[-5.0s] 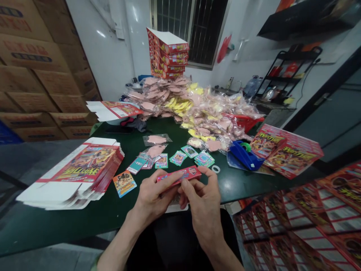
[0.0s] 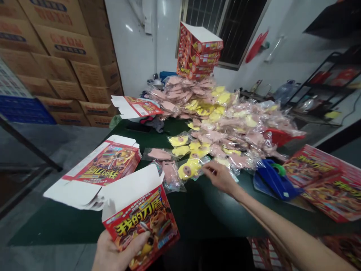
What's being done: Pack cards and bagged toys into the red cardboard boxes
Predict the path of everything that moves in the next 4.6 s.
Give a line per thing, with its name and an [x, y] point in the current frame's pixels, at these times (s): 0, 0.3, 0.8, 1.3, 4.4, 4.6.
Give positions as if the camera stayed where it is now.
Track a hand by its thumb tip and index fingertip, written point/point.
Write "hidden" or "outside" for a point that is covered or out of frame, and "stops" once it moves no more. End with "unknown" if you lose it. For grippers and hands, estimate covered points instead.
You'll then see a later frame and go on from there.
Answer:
red cardboard box: [142, 224] [156, 220] [177, 209] [199, 219] [195, 253] [194, 259]
bagged yellow toy: [190, 169] [182, 171] [242, 169] [249, 190] hidden hidden
left hand: [149, 231]/[143, 220] [161, 228]/[158, 220] [178, 231]/[175, 213] [203, 247]/[200, 223] outside/[164, 259] outside/[162, 259]
right hand: [202, 173]/[200, 173] [189, 174]/[179, 164] [244, 161]/[243, 154] [251, 183]/[270, 186] [147, 201]/[147, 186] [145, 205]/[147, 192]

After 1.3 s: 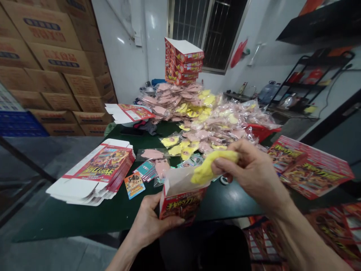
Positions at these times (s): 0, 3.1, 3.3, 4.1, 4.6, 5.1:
red cardboard box: [183, 199] [176, 220] [174, 225] [162, 195] [172, 200] [167, 199]
orange picture card: [134, 184] [134, 184] [134, 186] [154, 181] [182, 174] hidden
teal card: [145, 169] [145, 169] [145, 167] [164, 168] [187, 171] hidden
left hand: [185, 219]/[184, 204] [148, 268]/[150, 227] [152, 266]/[149, 227] [154, 203]/[148, 187] [165, 206]/[160, 186] [167, 204]/[152, 181]
right hand: [212, 160]/[226, 161] [141, 194]/[141, 181] [139, 199]/[141, 188] unknown

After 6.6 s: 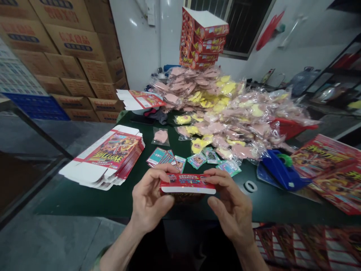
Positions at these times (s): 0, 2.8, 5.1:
red cardboard box: [187, 188] [186, 184] outside
left hand: [170, 188]/[169, 183] [178, 186]/[170, 172] unknown
right hand: [209, 194]/[207, 183] [307, 183]/[303, 188] [351, 139]/[358, 138]

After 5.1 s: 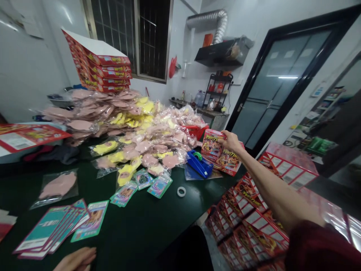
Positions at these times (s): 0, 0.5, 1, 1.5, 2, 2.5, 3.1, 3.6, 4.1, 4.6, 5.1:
right hand: [218, 135]/[220, 133] [221, 141]/[221, 137] [180, 145]/[182, 143] outside unknown

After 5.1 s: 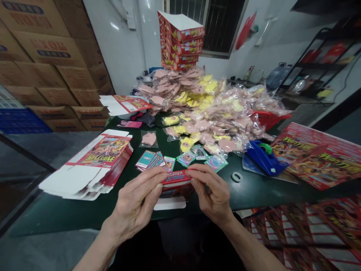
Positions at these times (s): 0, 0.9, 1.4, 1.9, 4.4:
red cardboard box: [176, 186] hidden hidden [175, 183] [134, 205]
bagged yellow toy: [188, 142] [188, 142] [188, 142] [188, 142] [183, 135]
right hand: [195, 181]/[187, 175] [285, 150]/[284, 151] [286, 156]/[283, 156] [277, 166]/[276, 173] [185, 133]/[186, 132]

